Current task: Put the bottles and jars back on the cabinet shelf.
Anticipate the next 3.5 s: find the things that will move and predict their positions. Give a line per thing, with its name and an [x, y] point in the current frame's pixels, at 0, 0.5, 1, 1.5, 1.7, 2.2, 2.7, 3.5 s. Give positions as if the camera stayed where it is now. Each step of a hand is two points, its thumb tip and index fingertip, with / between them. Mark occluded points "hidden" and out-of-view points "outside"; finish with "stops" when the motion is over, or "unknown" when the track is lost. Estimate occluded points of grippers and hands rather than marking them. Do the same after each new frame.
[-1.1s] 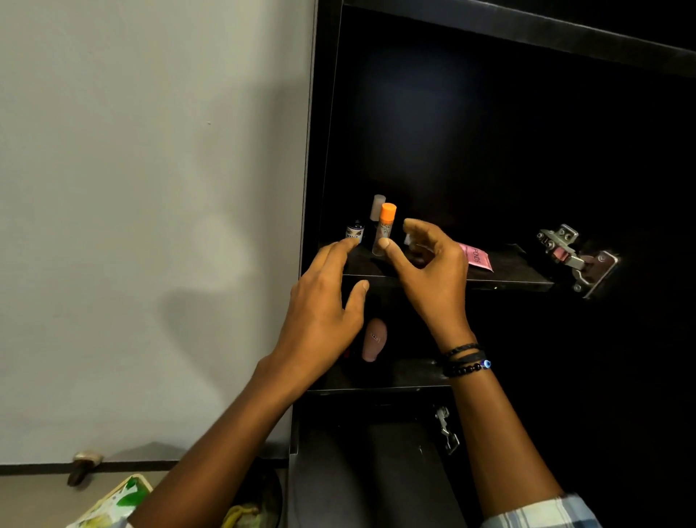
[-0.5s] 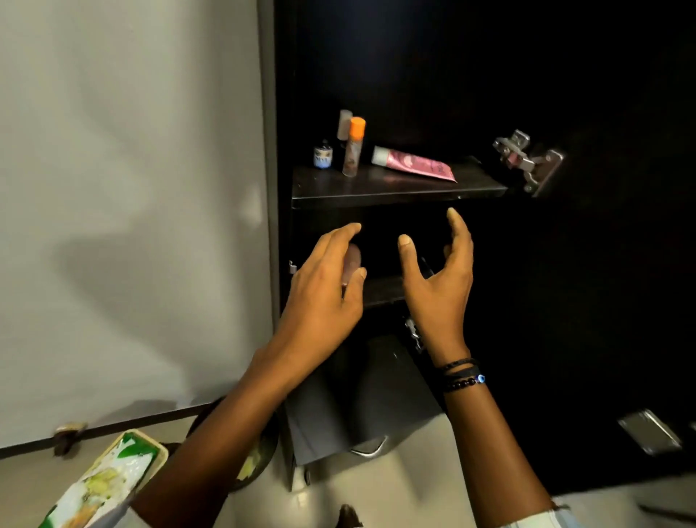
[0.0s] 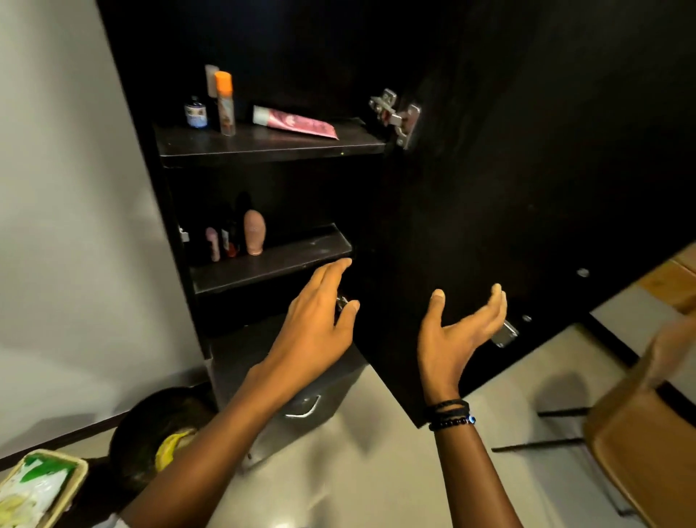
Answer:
black cabinet door with mirror front: [517, 185] [542, 210] [528, 216] [324, 141] [269, 90] [244, 65] [246, 76] [235, 109]
left hand: [358, 299]/[352, 255] [414, 363]/[406, 318] [384, 359]/[378, 322] [287, 269]/[280, 243] [202, 216]/[196, 199] [156, 189]/[101, 130] [144, 162]/[131, 141] [131, 194]/[123, 175]
right hand: [440, 292]/[493, 284] [510, 333]/[560, 327] [474, 371]/[510, 357] [246, 370]/[274, 334] [186, 338]/[218, 300] [159, 300]/[187, 263] [153, 276]/[171, 228] [135, 283]/[162, 235]

